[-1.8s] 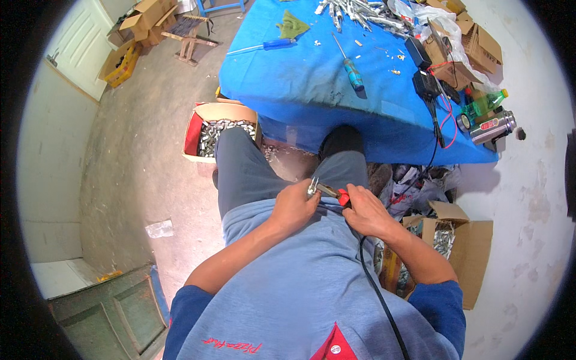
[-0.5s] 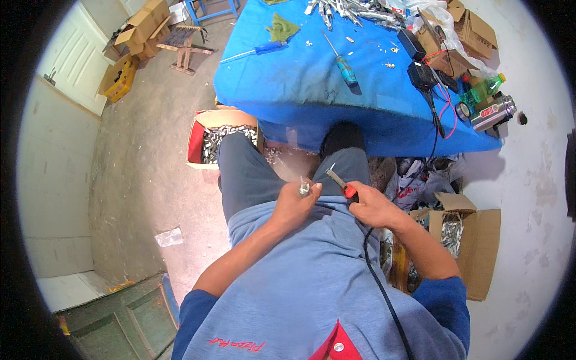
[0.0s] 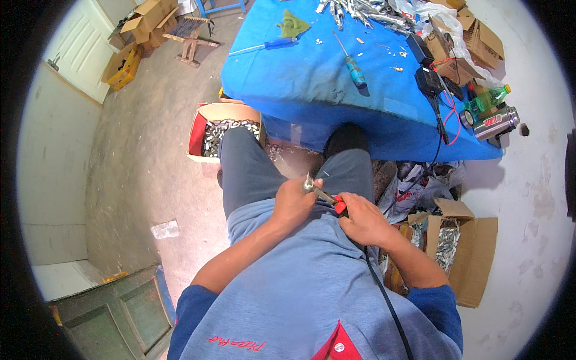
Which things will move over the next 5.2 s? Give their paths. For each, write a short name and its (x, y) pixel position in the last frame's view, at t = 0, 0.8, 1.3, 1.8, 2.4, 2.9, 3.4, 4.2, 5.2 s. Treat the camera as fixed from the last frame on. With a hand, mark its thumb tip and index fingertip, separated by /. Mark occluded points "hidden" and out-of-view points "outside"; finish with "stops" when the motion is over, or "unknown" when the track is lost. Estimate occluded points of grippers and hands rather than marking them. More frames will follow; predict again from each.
red-handled pliers: (337, 202) (340, 201) (343, 202) (339, 198) (345, 206) (344, 204) (344, 205) (351, 190) (351, 221)
small silver cylindrical motor: (308, 185) (312, 186) (313, 187) (310, 189) (315, 193) (315, 191) (315, 191) (318, 196) (322, 213)
left hand: (320, 180)/(311, 195) (322, 183)/(314, 191) (323, 188)/(314, 191) (321, 193)/(315, 196) (323, 192)/(318, 195) (323, 192)/(318, 194) (322, 192)/(316, 196) (331, 198)/(323, 203) (328, 219)/(324, 213)
right hand: (344, 219)/(341, 199) (347, 222)/(349, 221) (347, 219)/(355, 218) (350, 209)/(356, 202) (352, 225)/(354, 223) (353, 223)/(355, 224) (352, 223)/(357, 221) (361, 200)/(354, 184) (353, 242)/(358, 243)

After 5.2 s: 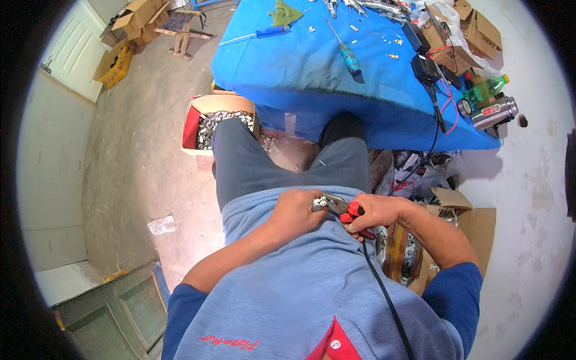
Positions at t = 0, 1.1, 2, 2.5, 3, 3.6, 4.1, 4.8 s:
red-handled pliers: (347, 211) (342, 189) (324, 133) (344, 151) (344, 151) (343, 176) (338, 172) (321, 163)
small silver cylindrical motor: (318, 203) (310, 186) (316, 204) (305, 187) (311, 190) (311, 190) (302, 178) (300, 177)
left hand: (324, 209)/(320, 203) (323, 192)/(322, 189) (339, 218)/(316, 227) (328, 196)/(312, 206) (329, 193)/(318, 204) (323, 193)/(315, 194) (319, 180)/(315, 191) (315, 179)/(310, 187)
right hand: (349, 233)/(355, 234) (350, 201)/(349, 190) (320, 142)/(321, 133) (335, 169)/(329, 165) (340, 169)/(335, 158) (328, 192)/(325, 193) (324, 183)/(320, 183) (308, 177)/(313, 169)

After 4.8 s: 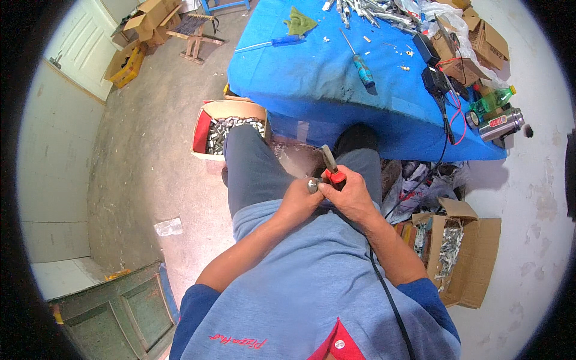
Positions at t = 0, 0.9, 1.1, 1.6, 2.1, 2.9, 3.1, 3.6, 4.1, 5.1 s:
red-handled pliers: (334, 173) (337, 171) (339, 171) (347, 187) (340, 188) (354, 176) (352, 172) (348, 149) (337, 163) (392, 67)
left hand: (327, 188)/(322, 196) (333, 184)/(327, 195) (331, 184)/(321, 197) (329, 189)/(320, 197) (330, 191)/(323, 199) (330, 192)/(317, 203) (330, 192)/(317, 202) (281, 142)/(280, 158) (196, 110)/(219, 112) (251, 138)/(247, 144)
right hand: (320, 186)/(326, 178) (327, 182)/(327, 179) (329, 186)/(328, 182) (358, 200)/(350, 179) (355, 198)/(347, 179) (353, 193)/(347, 183) (348, 189)/(341, 178) (349, 165)/(342, 156) (337, 178)/(331, 169) (389, 78)/(399, 81)

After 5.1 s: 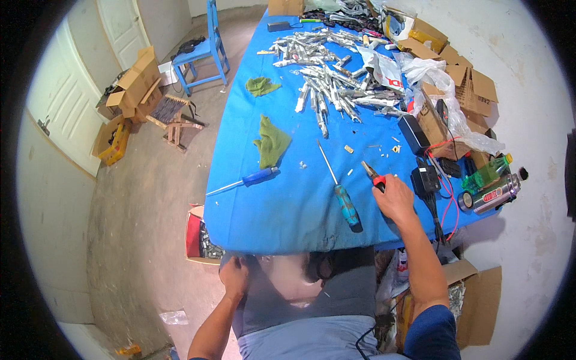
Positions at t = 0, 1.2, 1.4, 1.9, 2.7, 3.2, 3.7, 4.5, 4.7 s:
long silver toothbrush mechanism: hidden hidden hidden (357, 135) (302, 242) (303, 322) (313, 319) (313, 323) (317, 325)
thin metal frame strip: hidden hidden hidden (375, 136) (325, 219) (305, 322) (304, 346) hidden hidden
left hand: (242, 259)/(239, 263) (241, 262)/(236, 264) (241, 260)/(237, 262) (244, 260)/(239, 263) (271, 264)/(282, 274) (298, 295)/(317, 306) (315, 307)/(326, 314) (318, 311)/(327, 311) (323, 313)/(331, 313)
right hand: (374, 189)/(385, 187) (350, 118)/(356, 113) (361, 116)/(365, 114) (377, 133)/(372, 136) (340, 229)/(329, 231) (330, 322)/(326, 318) (326, 340)/(322, 338) (465, 307)/(460, 306) (417, 288)/(410, 287)

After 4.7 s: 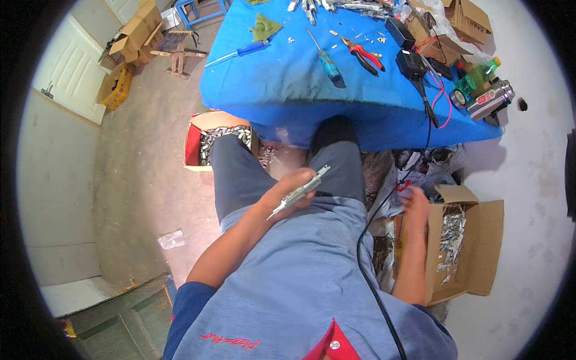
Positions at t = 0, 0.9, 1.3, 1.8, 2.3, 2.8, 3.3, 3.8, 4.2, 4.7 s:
long silver toothbrush mechanism: (301, 191) (315, 175) (318, 175) (320, 170) (318, 162) (296, 115) (286, 72) (289, 80) stops
teal-handled screwdriver: (326, 59) (326, 59) (326, 59) (326, 59) (326, 59) (326, 59) (326, 59) (326, 64) (353, 91) (355, 106)
left hand: (307, 172)/(317, 179) (300, 170)/(308, 187) (304, 174)/(314, 190) (302, 172)/(311, 189) (300, 169)/(306, 187) (281, 123)/(289, 142) (275, 78)/(270, 91) (280, 92)/(272, 87) stops
right hand: (415, 189)/(408, 188) (337, 158)/(331, 158) (340, 157)/(335, 157) (340, 154)/(333, 152) (334, 148)/(327, 145) (309, 97)/(304, 95) (307, 57)/(301, 55) (332, 78)/(340, 70) (357, 104)/(362, 94) (362, 123)/(364, 109)

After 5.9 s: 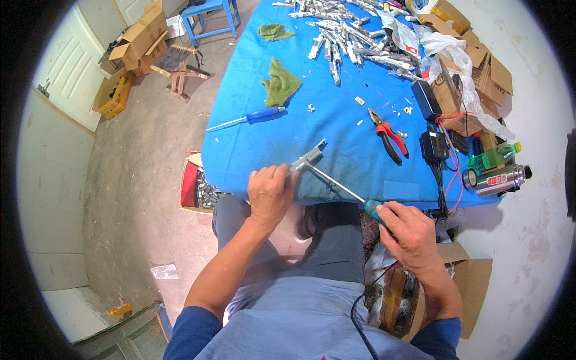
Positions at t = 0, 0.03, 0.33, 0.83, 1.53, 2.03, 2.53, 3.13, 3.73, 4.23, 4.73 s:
long silver toothbrush mechanism: (307, 159) (307, 159) (306, 159) (304, 156) (303, 153) (305, 157) (302, 151) (302, 152) (297, 149) stops
teal-handled screwdriver: (373, 209) (373, 209) (374, 204) (374, 201) (371, 204) (378, 198) (372, 196) (370, 194) (359, 196) (345, 211) (347, 212)
left hand: (294, 176)/(287, 169) (294, 176)/(287, 169) (294, 176)/(287, 174) (296, 175)/(289, 171) (294, 174)/(287, 170) (294, 175)/(287, 168) (293, 172)/(286, 168) (293, 172)/(286, 170) (290, 168)/(285, 166) (289, 168)/(282, 173) (300, 165)/(283, 168)
right hand: (383, 226)/(380, 208) (384, 226)/(381, 208) (385, 223)/(381, 203) (378, 220)/(380, 200) (377, 220)/(376, 201) (386, 214)/(382, 195) (379, 209)/(376, 187) (380, 210)/(375, 191) (365, 211)/(363, 193) (350, 218)/(348, 205) (350, 223)/(351, 203)

